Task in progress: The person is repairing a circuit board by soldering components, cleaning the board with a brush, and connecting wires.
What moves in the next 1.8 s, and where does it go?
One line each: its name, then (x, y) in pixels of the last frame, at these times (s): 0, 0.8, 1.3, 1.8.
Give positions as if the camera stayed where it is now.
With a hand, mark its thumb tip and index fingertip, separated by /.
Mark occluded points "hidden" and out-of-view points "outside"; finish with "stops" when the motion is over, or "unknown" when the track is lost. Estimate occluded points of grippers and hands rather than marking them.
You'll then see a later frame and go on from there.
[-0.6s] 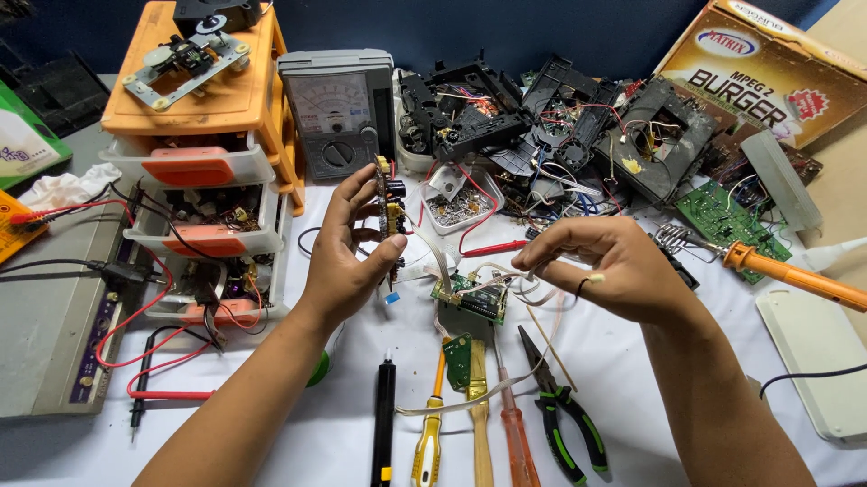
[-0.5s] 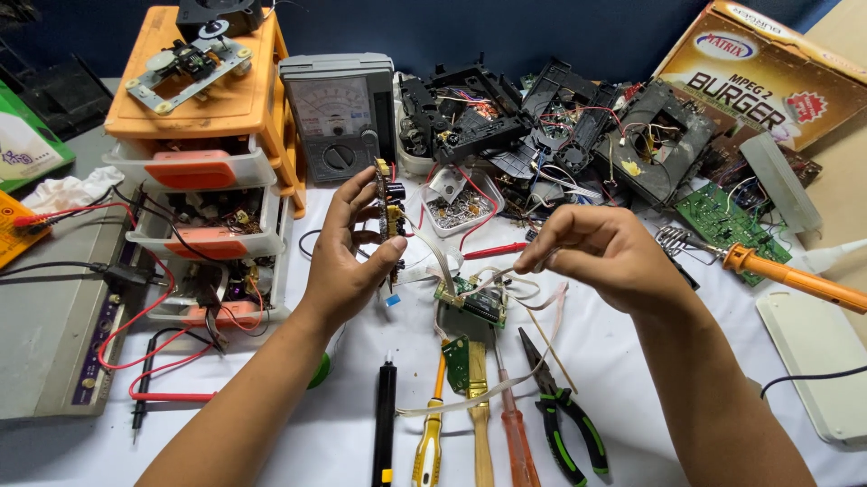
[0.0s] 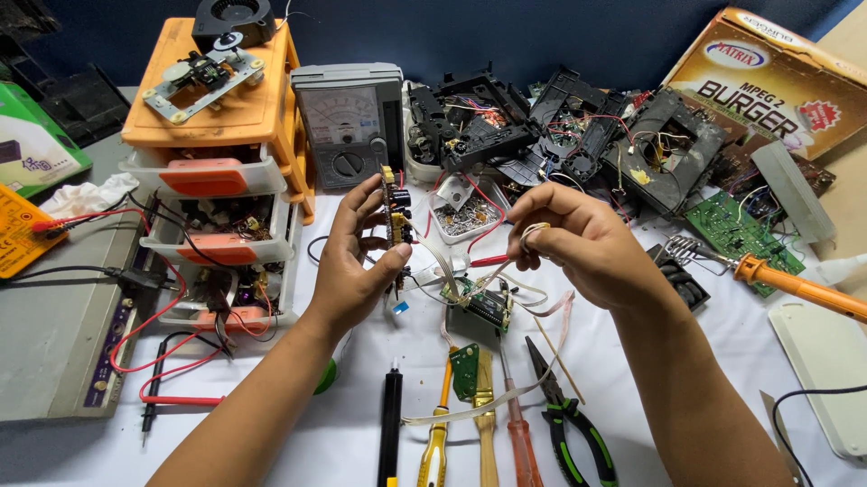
brown circuit board with black and yellow components: (396, 230) (397, 226) (402, 231) (415, 239)
thin white wire with connector: (509, 261) (472, 257) stops
left hand: (407, 253)/(378, 180) (404, 257)/(378, 180) (402, 266)/(387, 185) (406, 263)/(406, 194)
right hand: (529, 240)/(509, 216) (479, 268)/(467, 240) (480, 264)/(482, 230) (479, 262)/(472, 233)

